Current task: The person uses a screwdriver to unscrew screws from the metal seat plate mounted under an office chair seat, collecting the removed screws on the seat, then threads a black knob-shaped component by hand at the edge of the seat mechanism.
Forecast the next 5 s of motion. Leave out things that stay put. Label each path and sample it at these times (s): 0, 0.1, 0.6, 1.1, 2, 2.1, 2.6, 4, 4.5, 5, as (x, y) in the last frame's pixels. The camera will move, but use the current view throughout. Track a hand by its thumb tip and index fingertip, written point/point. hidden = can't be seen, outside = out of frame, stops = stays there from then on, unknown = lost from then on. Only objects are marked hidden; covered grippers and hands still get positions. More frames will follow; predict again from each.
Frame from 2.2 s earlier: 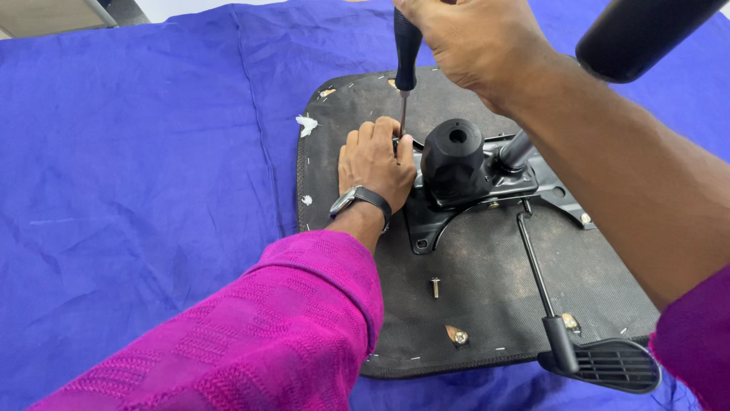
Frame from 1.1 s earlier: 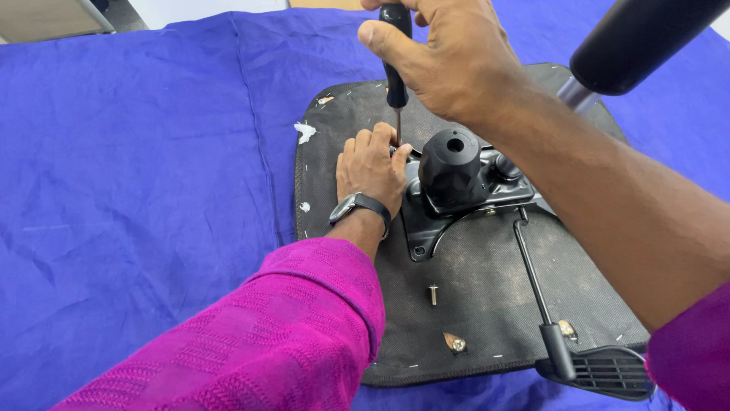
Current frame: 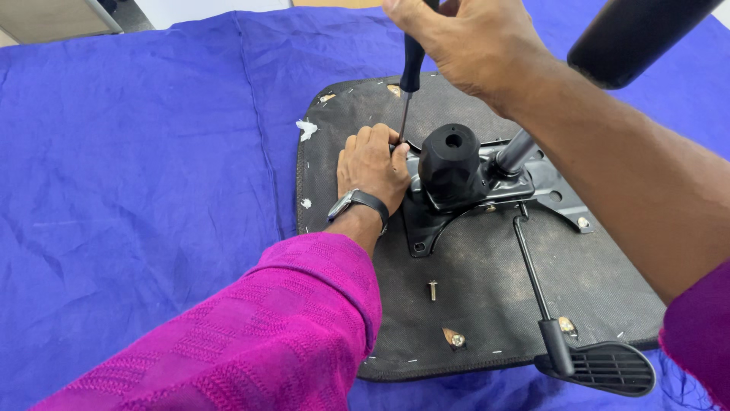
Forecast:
black-handled screwdriver: (411, 78) (412, 80) (414, 78) (412, 76) (415, 75) (416, 77) (410, 80) (432, 94) (419, 90) (429, 95)
right hand: outside/(406, 18) (409, 9)/(417, 32) (396, 10)/(417, 31) (416, 13)/(414, 37) (402, 4)/(418, 20) outside/(418, 9) (413, 21)/(427, 34) (430, 50)/(477, 86) (439, 63)/(427, 32) (424, 37)/(485, 74)

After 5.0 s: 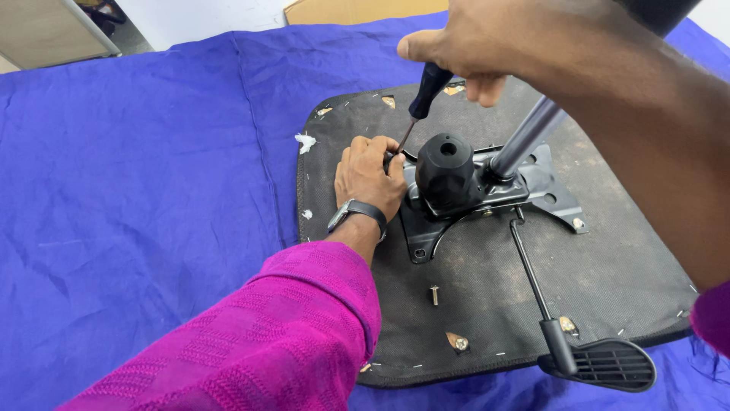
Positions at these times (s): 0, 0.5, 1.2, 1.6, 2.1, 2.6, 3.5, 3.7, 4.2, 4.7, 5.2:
black-handled screwdriver: (422, 104) (406, 99) (418, 97) (417, 102) (414, 98) (418, 104) (429, 109) (415, 102) (421, 107) (412, 103) (410, 101)
right hand: (415, 49)/(476, 83) (396, 59)/(414, 40) (436, 64)/(413, 35) (402, 35)/(459, 82) (439, 60)/(417, 33) (421, 48)/(468, 78) (426, 61)/(455, 62) (432, 86)/(411, 54) (423, 50)/(474, 83) (414, 50)/(460, 72) (435, 64)/(416, 28)

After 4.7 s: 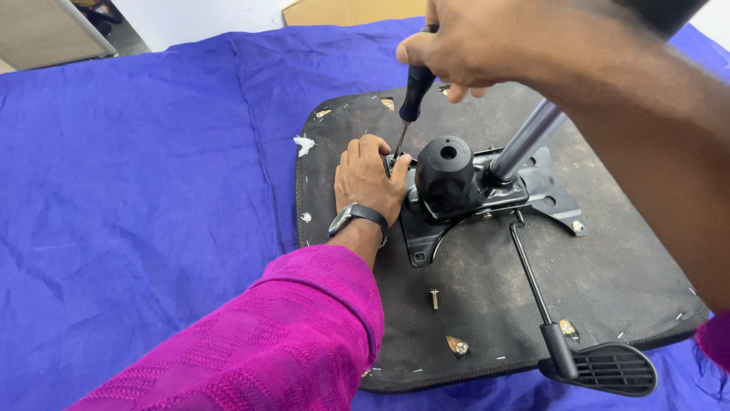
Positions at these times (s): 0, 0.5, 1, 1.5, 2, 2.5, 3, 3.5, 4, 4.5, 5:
right hand: (412, 55)/(457, 77) (432, 69)/(414, 34) (429, 73)/(442, 39) (387, 46)/(444, 74) (434, 59)/(419, 30) (445, 77)/(447, 38) (419, 37)/(472, 80) (423, 46)/(414, 35) (441, 80)/(432, 52) (408, 82)/(449, 90) (411, 65)/(437, 38)

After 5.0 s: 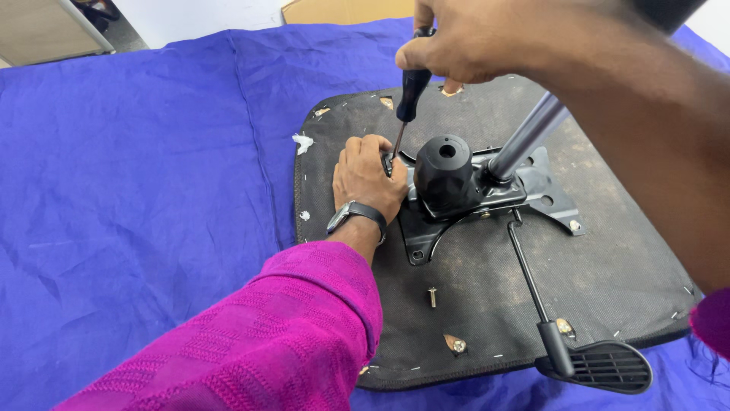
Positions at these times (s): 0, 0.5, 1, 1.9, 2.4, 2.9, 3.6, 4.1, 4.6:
right hand: (411, 63)/(437, 37) (442, 61)/(419, 27) (411, 47)/(468, 73) (416, 49)/(458, 82) (413, 75)/(454, 91) (413, 75)/(467, 109) (427, 73)/(469, 100) (417, 93)/(463, 105) (413, 78)/(458, 98)

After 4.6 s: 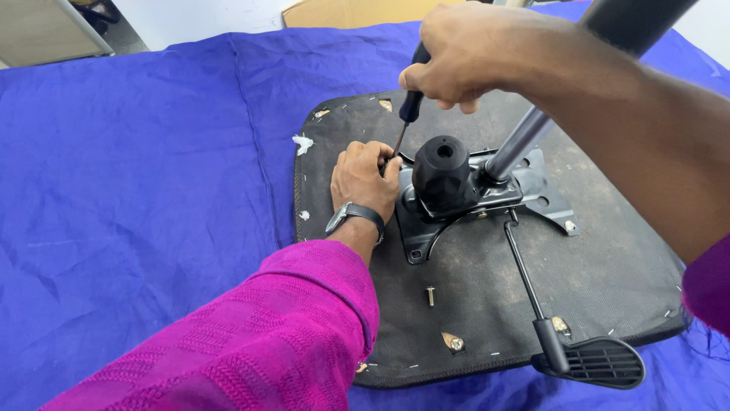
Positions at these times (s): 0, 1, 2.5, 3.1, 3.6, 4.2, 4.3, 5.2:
black-handled screwdriver: (411, 108) (394, 117) (415, 111) (423, 112) (399, 114) (404, 111) stops
right hand: (412, 80)/(457, 100) (395, 107)/(427, 97) (427, 92)/(459, 104) (441, 65)/(468, 92) (389, 95)/(429, 83) (388, 87)/(434, 80) (380, 62)/(444, 83) (383, 56)/(411, 64)

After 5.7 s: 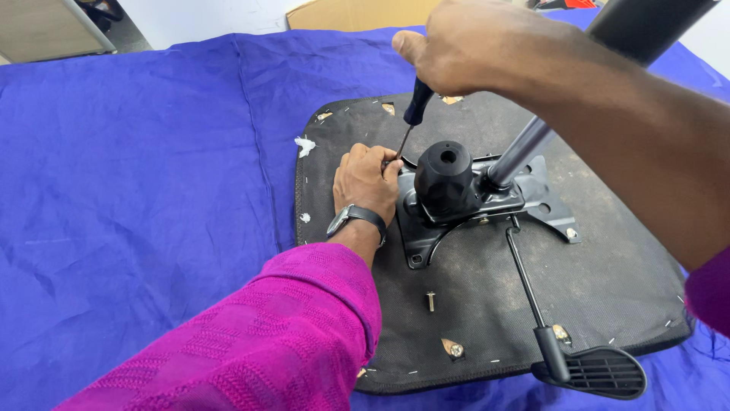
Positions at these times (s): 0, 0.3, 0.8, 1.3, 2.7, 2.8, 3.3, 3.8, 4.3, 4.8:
black-handled screwdriver: (415, 111) (406, 111) (403, 111) (407, 108) (393, 119) (397, 116) (410, 115) (402, 115) (401, 109) (411, 108)
right hand: (394, 44)/(451, 78) (410, 75)/(416, 80) (386, 65)/(416, 65) (402, 67)/(445, 75) (396, 105)/(376, 81) (385, 92)/(368, 60) (402, 81)/(432, 80) (373, 63)/(427, 85) (394, 63)/(433, 70) (391, 50)/(443, 81)

